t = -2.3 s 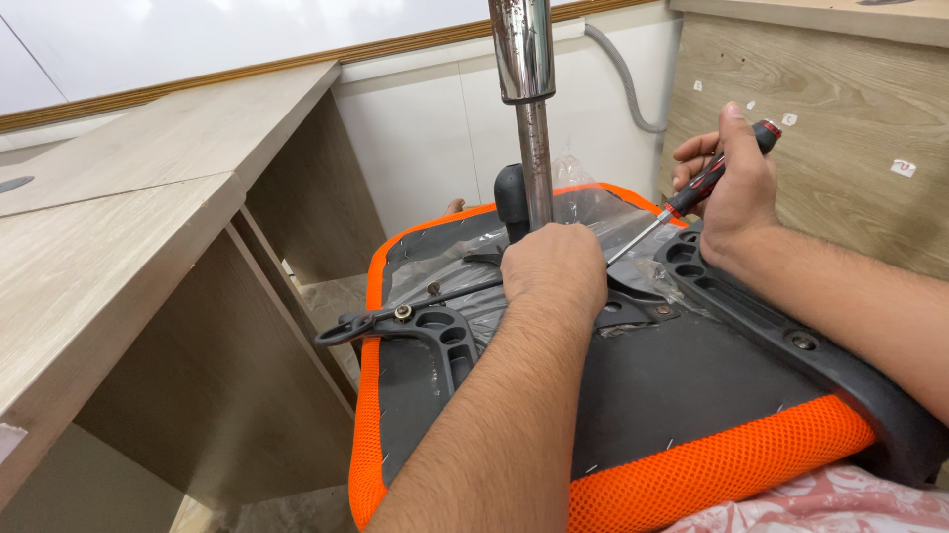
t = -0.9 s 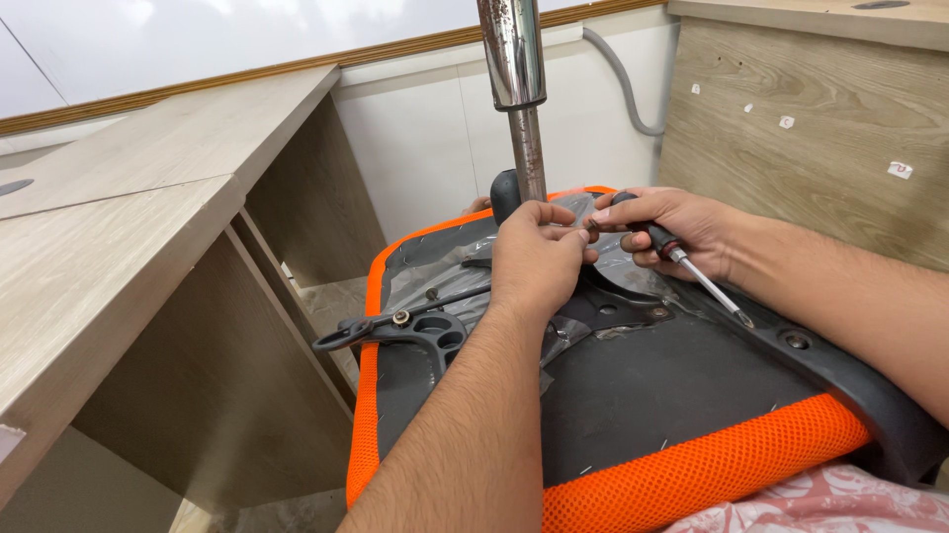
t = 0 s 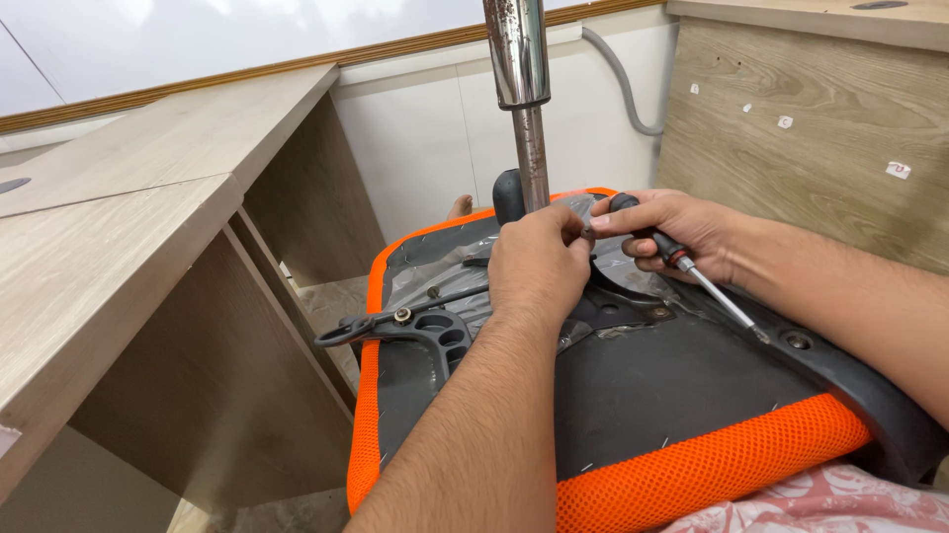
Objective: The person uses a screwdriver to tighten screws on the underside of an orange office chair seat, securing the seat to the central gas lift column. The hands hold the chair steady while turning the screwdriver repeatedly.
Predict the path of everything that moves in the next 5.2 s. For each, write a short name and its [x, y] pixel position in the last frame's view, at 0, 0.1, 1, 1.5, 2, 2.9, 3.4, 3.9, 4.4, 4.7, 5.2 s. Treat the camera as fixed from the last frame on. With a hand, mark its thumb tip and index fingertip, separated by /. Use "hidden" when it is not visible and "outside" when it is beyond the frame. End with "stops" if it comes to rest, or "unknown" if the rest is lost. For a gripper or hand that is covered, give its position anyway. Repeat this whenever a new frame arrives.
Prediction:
red and black screwdriver: [679, 258] [674, 265] [759, 229] [755, 234] [761, 237] [774, 253] [769, 251] [759, 247] [719, 161] [703, 145] [694, 153]
small metal screw: [587, 232] hidden hidden hidden hidden [684, 235] [684, 235] [684, 235] [684, 235] [684, 235] hidden
left hand: [586, 242]/[583, 237] [588, 243]/[583, 240] [642, 281]/[625, 236] [643, 282]/[623, 242] [756, 319]/[693, 245] [781, 373]/[699, 276] [776, 367]/[684, 258] [772, 366]/[684, 258] [773, 342]/[686, 260] [749, 280]/[687, 261] [710, 256]/[679, 248]
right hand: [599, 220]/[594, 219] [598, 231]/[596, 218] [684, 225]/[685, 226] [687, 241]/[683, 216] [691, 242]/[697, 218] [696, 221]/[715, 233] [687, 223]/[713, 228] [670, 236]/[706, 239] [727, 90]/[726, 81] [707, 70]/[712, 50] [694, 93]/[694, 68]

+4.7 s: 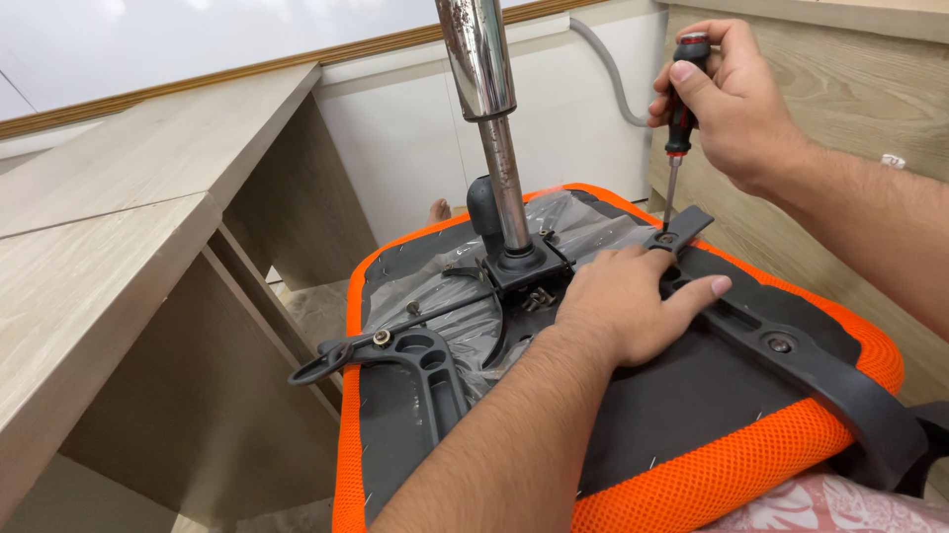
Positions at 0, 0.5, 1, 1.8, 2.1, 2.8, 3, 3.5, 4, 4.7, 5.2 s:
red and black screwdriver: [678, 144] [669, 153] [683, 153] [685, 148] [691, 145] [756, 142] [766, 213] [754, 258] [743, 245] [762, 238] [757, 202]
left hand: [726, 286]/[665, 265] [688, 259]/[657, 250] [664, 242]/[650, 241] [664, 263]/[664, 247] [661, 262]/[662, 244] [712, 266]/[654, 238] [687, 276]/[656, 243] [690, 273]/[643, 234] [677, 257]/[631, 235] [677, 256]/[647, 244] [674, 257]/[652, 245]
right hand: [679, 67]/[684, 45] [666, 91]/[666, 65] [693, 86]/[696, 63] [686, 85]/[705, 60] [696, 83]/[712, 57] [733, 51]/[750, 35] [669, 193]/[673, 178] [680, 214]/[690, 231] [676, 217]/[675, 208] [662, 227]/[683, 214] [701, 133]/[713, 138]

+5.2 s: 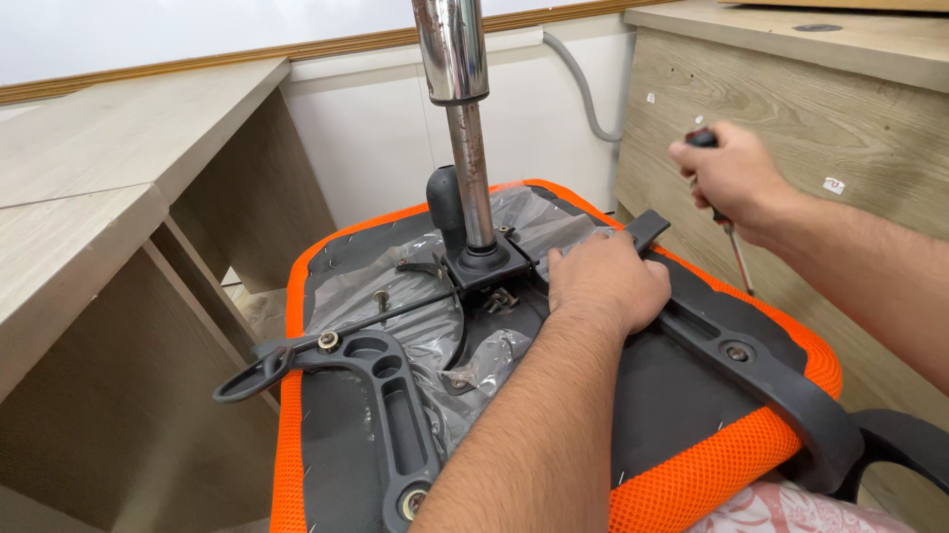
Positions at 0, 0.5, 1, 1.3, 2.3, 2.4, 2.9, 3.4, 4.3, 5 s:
red and black screwdriver: [722, 216] [662, 154] [657, 152] [632, 152] [636, 153] [631, 154] [614, 161] [625, 157] [630, 149] [635, 149]
left hand: [643, 266]/[622, 253] [641, 267]/[619, 255] [642, 267]/[618, 257] [644, 265]/[621, 256] [655, 268]/[632, 213] [654, 268]/[633, 210] [657, 265]/[630, 222] [628, 237]/[616, 234] [631, 231]/[625, 221] [646, 252]/[629, 233]
right hand: [672, 146]/[683, 152] [672, 67]/[677, 75] [664, 71]/[669, 76] [612, 133]/[614, 111] [621, 175]/[627, 163] [621, 179]/[623, 166] [618, 200]/[620, 181] [617, 205]/[623, 202] [617, 168]/[625, 164] [622, 163]/[609, 148]

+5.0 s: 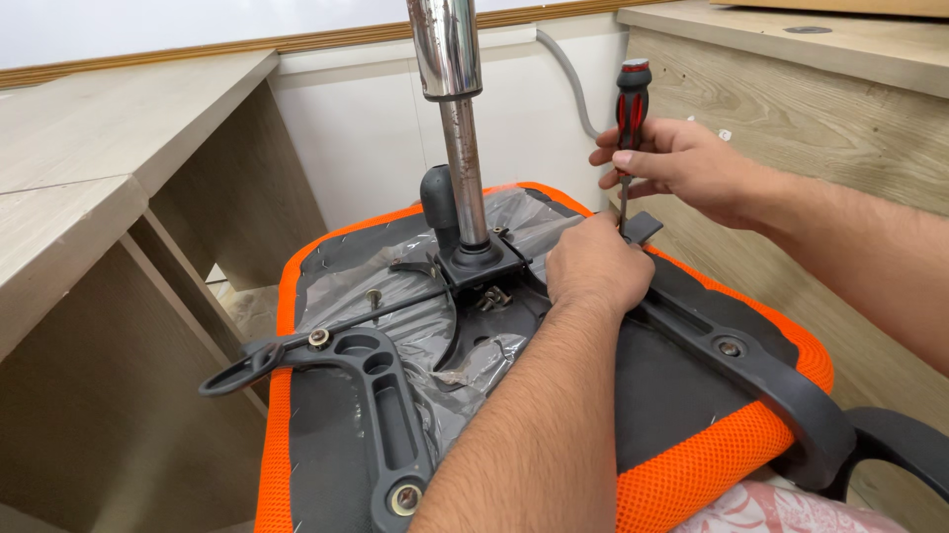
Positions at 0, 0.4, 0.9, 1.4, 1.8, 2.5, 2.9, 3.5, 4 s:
right hand: [616, 162]/[603, 147] [601, 168]/[606, 163] [599, 168]/[602, 164] [595, 185]/[608, 179] [616, 162]/[603, 162] [613, 169]/[607, 159] [613, 155]/[605, 152] [613, 164]/[606, 161] [605, 172]/[603, 165]

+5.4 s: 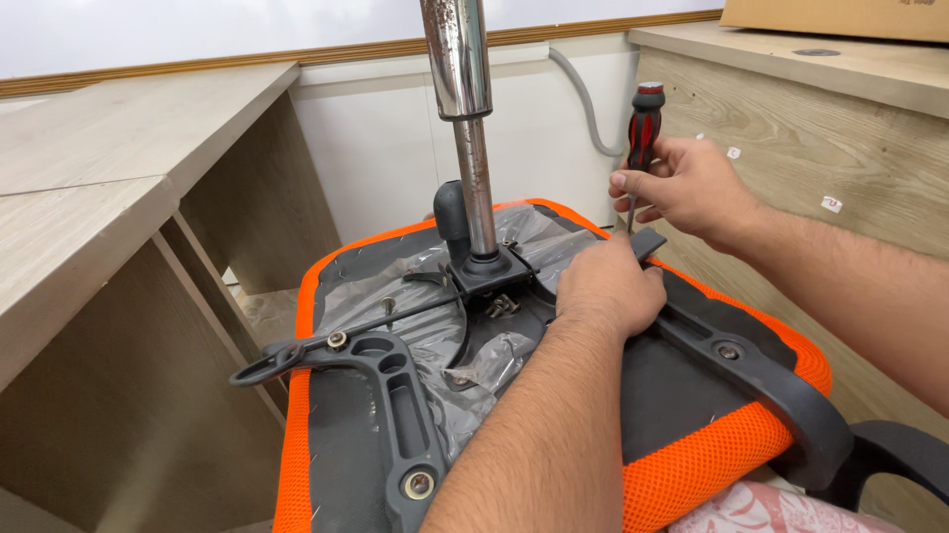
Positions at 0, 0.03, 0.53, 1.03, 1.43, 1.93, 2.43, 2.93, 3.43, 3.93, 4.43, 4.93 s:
red and black screwdriver: [638, 167] [638, 167] [638, 167] [641, 176] [637, 173] [635, 175] [636, 178] [630, 181] [627, 181] [631, 180] [625, 184] [635, 183]
left hand: [658, 276]/[629, 257] [658, 276]/[629, 258] [657, 274]/[630, 257] [638, 264]/[618, 244] [559, 186]/[522, 144] [529, 189]/[454, 150] [508, 206]/[481, 216] [517, 209]/[482, 212] [510, 206]/[487, 212] [509, 209]/[488, 214] stops
right hand: [621, 180]/[621, 177] [621, 181]/[622, 177] [626, 178]/[620, 171] [635, 157]/[622, 136] [622, 157]/[624, 142] [627, 164]/[619, 156] [621, 159]/[615, 154] [613, 183]/[634, 179] [623, 188]/[614, 170] [625, 177]/[612, 154] [615, 169]/[610, 168] [636, 156]/[616, 145]

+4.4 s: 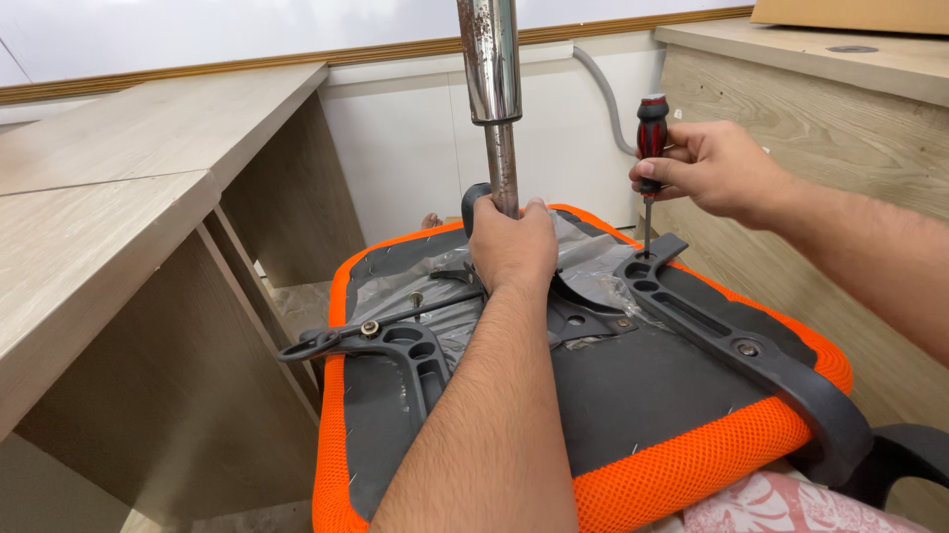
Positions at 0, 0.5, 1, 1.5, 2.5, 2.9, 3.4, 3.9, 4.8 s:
right hand: [640, 164]/[635, 163] [661, 151]/[641, 140] [648, 163]/[660, 161] [656, 151]/[648, 152] [650, 163]/[664, 158] [663, 156]/[644, 143] [660, 165]/[673, 160] [662, 156]/[659, 148] [659, 172]/[668, 163]

